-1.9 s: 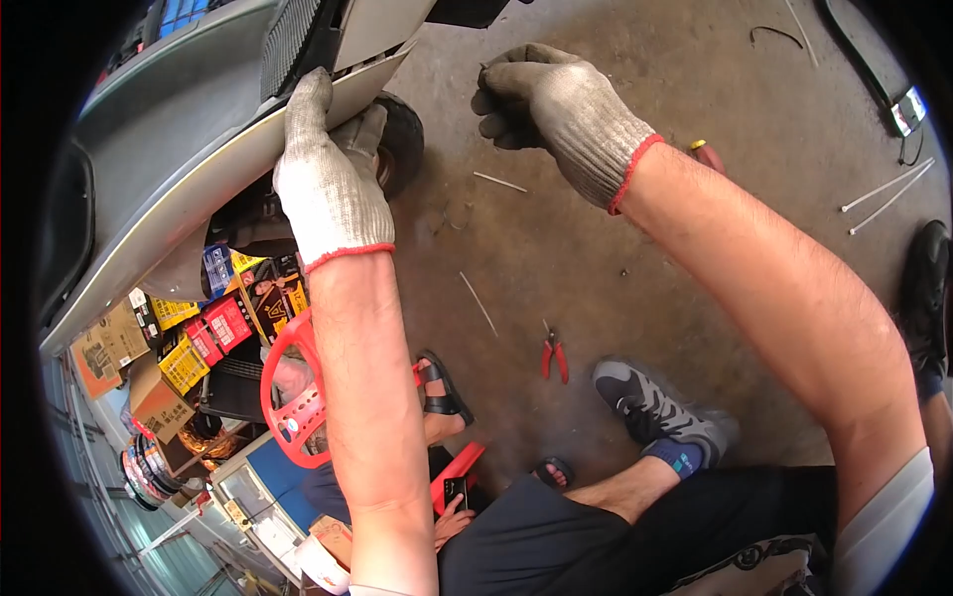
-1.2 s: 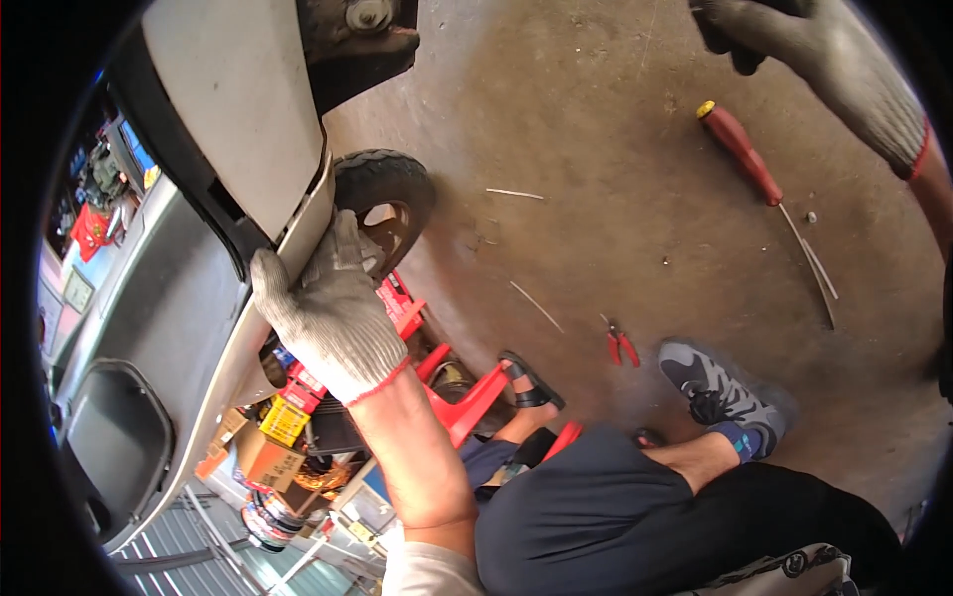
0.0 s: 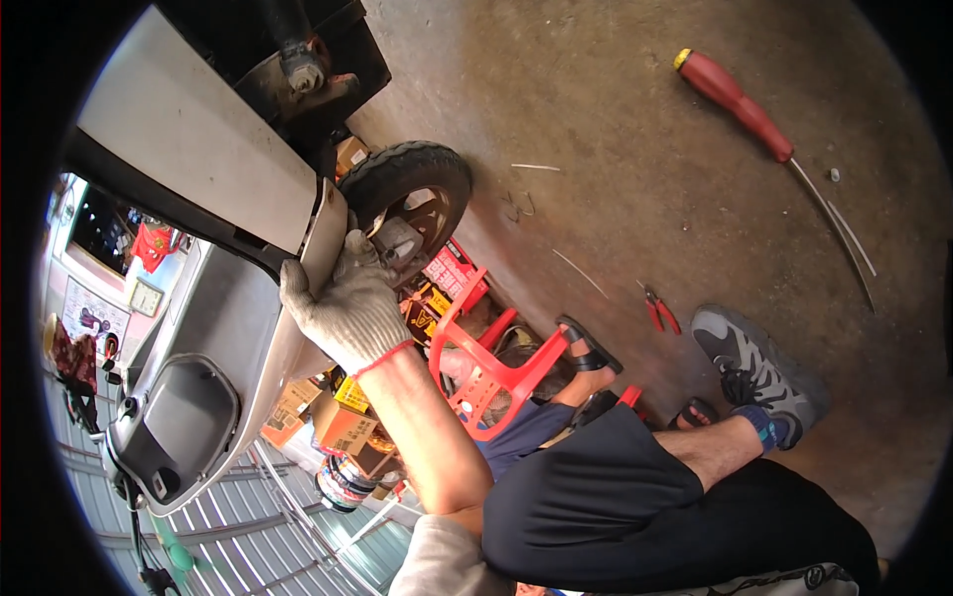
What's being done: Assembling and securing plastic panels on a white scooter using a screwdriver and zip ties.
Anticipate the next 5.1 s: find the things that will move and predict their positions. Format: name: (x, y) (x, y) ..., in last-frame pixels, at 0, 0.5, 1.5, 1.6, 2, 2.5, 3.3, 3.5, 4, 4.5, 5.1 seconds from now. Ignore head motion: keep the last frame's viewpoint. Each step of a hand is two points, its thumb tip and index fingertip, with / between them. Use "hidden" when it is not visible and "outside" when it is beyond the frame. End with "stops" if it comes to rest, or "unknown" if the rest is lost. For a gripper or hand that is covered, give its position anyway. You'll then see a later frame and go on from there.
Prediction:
white scooter fairing panel: (280, 346) (285, 343) (286, 343) (287, 341) (287, 341) (289, 341) (293, 342) (292, 341) (289, 340) (292, 330) (294, 324)
small metal screw: hidden hidden hidden hidden (415, 204) (346, 179) (353, 183) (351, 181) (345, 167) hidden hidden
left hand: (289, 264)/(296, 230) (288, 262)/(296, 228) (289, 255)/(299, 227) (289, 255)/(299, 229) (289, 248)/(300, 226) (305, 244)/(317, 221) (307, 301)/(309, 220) (305, 308)/(303, 219) (304, 305)/(302, 218) (330, 265)/(311, 217) (368, 221)/(339, 196)
right hand: (738, 11)/(729, 6) (737, 37)/(726, 22) (677, 99)/(664, 78) (635, 113)/(629, 97) (429, 196)/(423, 172) (359, 182)/(357, 175) (364, 183)/(368, 170) (364, 183)/(366, 173) (359, 170)/(367, 157) (620, 88)/(606, 68) (356, 174)/(331, 158)

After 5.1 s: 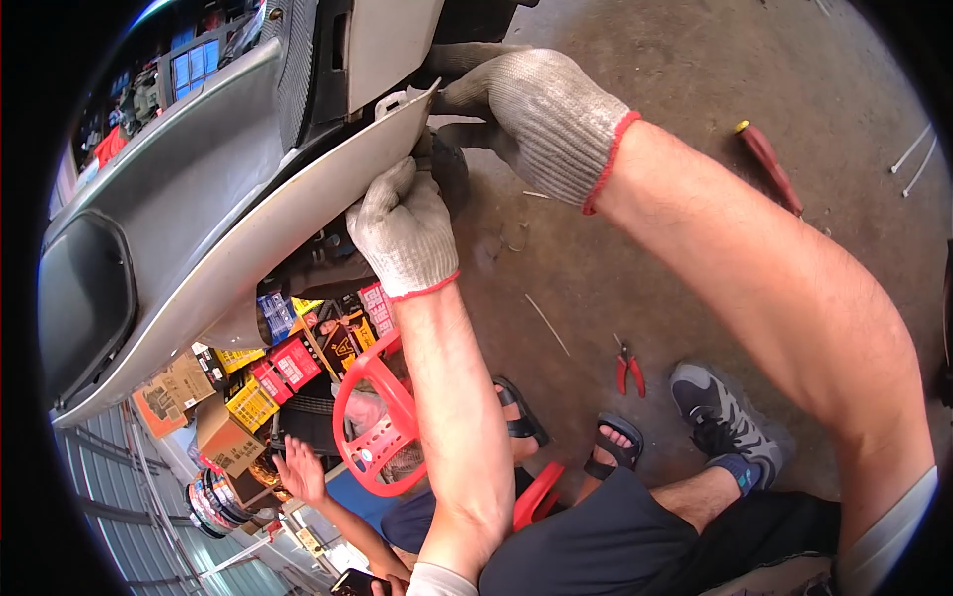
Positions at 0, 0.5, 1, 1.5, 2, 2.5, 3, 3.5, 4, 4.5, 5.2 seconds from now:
left hand: (398, 164)/(373, 128) (392, 164)/(382, 145) (392, 163)/(383, 143) (392, 162)/(379, 140) (392, 164)/(380, 141) (393, 168)/(380, 147) (391, 176)/(386, 150) (391, 170)/(383, 146) (371, 146)/(359, 126) (363, 130)/(354, 128) (358, 127)/(363, 126)
right hand: (439, 93)/(411, 72) (434, 93)/(411, 89) (432, 87)/(415, 91) (443, 84)/(418, 85) (420, 85)/(405, 85) (415, 88)/(401, 88) (425, 89)/(410, 95) (441, 76)/(419, 76) (438, 103)/(418, 84) (433, 99)/(422, 64) (407, 44)/(436, 46)

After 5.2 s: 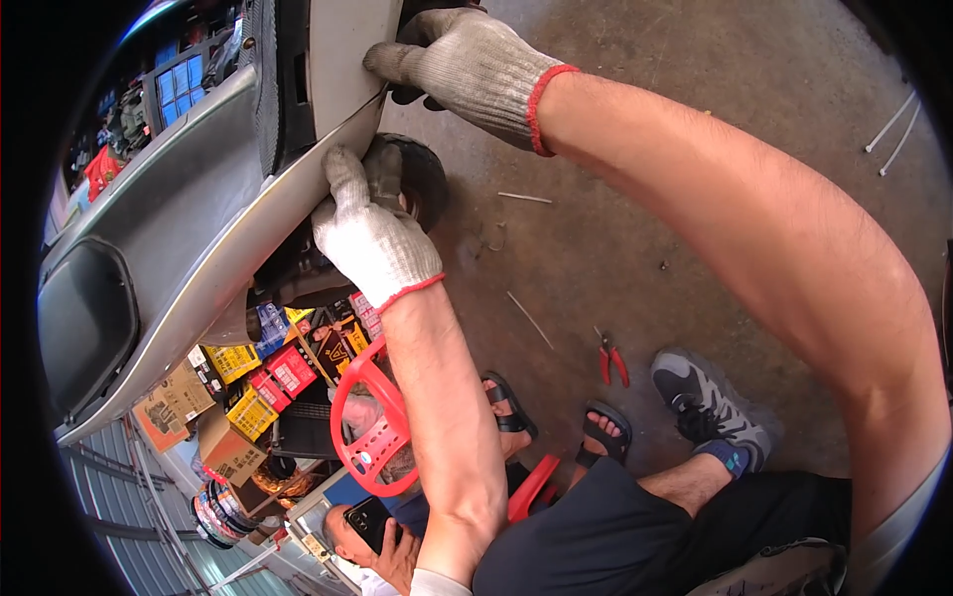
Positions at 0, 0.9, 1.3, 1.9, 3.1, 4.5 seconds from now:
left hand: (330, 147)/(337, 143) (325, 148)/(335, 140) (318, 143)/(335, 140) (317, 143)/(338, 141) (310, 137)/(316, 123) (298, 154)/(320, 130)
right hand: (370, 65)/(401, 61) (420, 94)/(416, 82) (407, 108)/(403, 99) (456, 126)/(445, 120) (656, 143)/(635, 126) (389, 123)/(401, 115)

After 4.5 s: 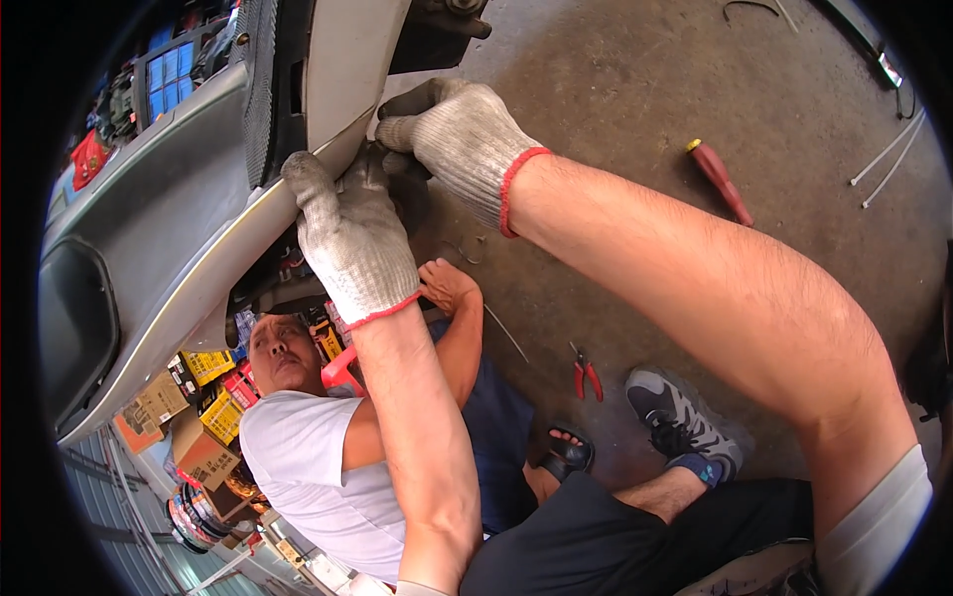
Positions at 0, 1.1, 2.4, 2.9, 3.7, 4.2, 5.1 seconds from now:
small metal screw: (375, 140) hidden hidden hidden hidden hidden (377, 112)
left hand: (287, 164)/(309, 137) (289, 163)/(312, 137) (285, 163)/(322, 135) stops
right hand: (380, 135)/(392, 127) (371, 127)/(375, 125) (377, 119)/(366, 136) (375, 108)/(361, 145) (374, 115)/(367, 137) (377, 115)/(366, 144) (385, 113)/(368, 134)

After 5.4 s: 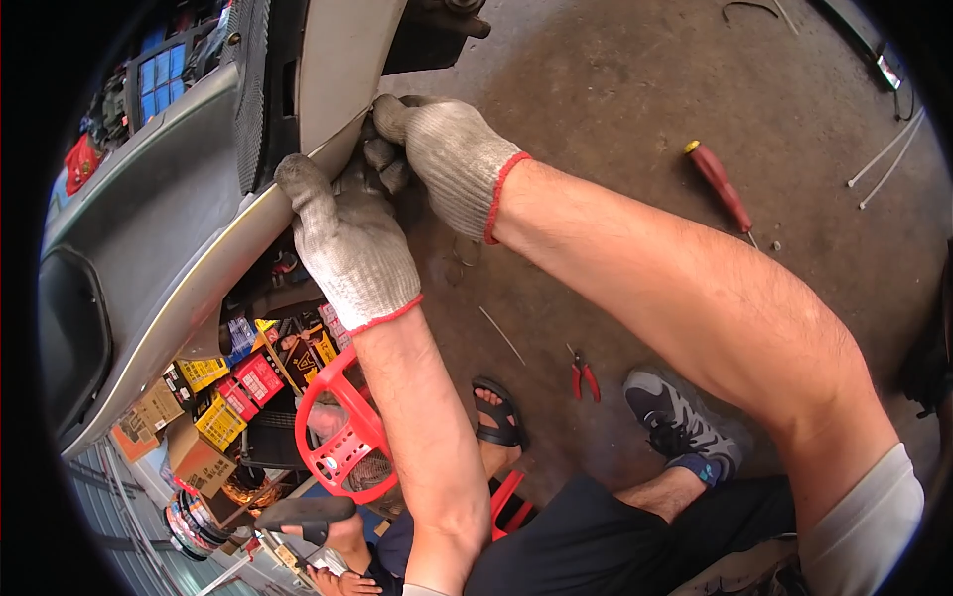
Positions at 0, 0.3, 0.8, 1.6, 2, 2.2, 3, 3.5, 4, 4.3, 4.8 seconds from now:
red-handled screwdriver: (737, 209) (737, 209) (737, 209) (737, 209) (744, 225) (749, 202) (567, 301) (536, 291) (528, 291) (526, 283) (547, 275)
left hand: (280, 165)/(319, 127) (282, 166)/(323, 130) (280, 165)/(326, 132) (279, 166)/(311, 137) (345, 150)/(348, 126) (360, 154)/(360, 129) (389, 159)/(372, 125) (406, 154)/(380, 127) (403, 144)/(383, 124) (400, 141)/(380, 121) (392, 134)/(374, 117)
right hand: (373, 111)/(359, 136) (374, 109)/(365, 137) (374, 121)/(366, 140) (614, 175)/(601, 151) (727, 208)/(713, 197) (745, 187)/(727, 166) (571, 319)/(576, 293) (539, 310)/(547, 285) (528, 309)/(539, 283) (524, 295)/(538, 274) (557, 283)/(558, 273)

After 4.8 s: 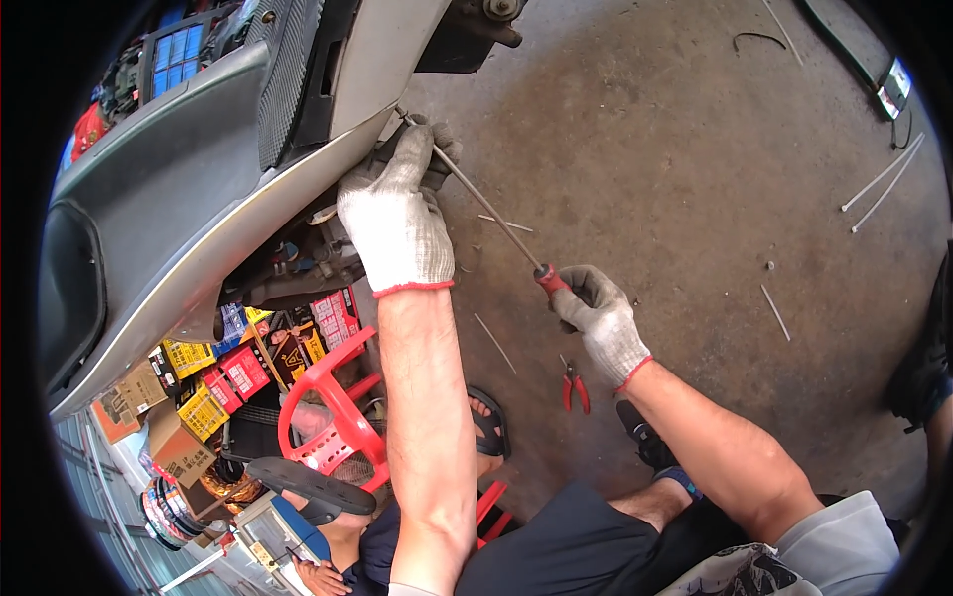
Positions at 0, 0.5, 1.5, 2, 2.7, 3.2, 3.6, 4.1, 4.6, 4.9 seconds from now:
red-handled screwdriver: (551, 282) (563, 294) (586, 276) (595, 274) (619, 237) (615, 230) (613, 229) (611, 245) (632, 216) (627, 223)
left hand: (415, 131)/(397, 113) (413, 126)/(397, 112) (430, 132)/(459, 127) (422, 123)/(461, 119) (420, 111)/(460, 107) (420, 106)/(459, 102) (419, 103)/(458, 100) (419, 100)/(456, 97) (507, 112)/(515, 116) (503, 110)/(518, 118)
right hand: (558, 292)/(558, 282) (593, 292)/(562, 297) (637, 281)/(596, 288) (652, 269)/(617, 280) (679, 236)/(642, 238) (659, 228)/(628, 233) (666, 227)/(631, 230) (670, 249)/(623, 253) (678, 224)/(650, 221) (669, 233)/(638, 233)

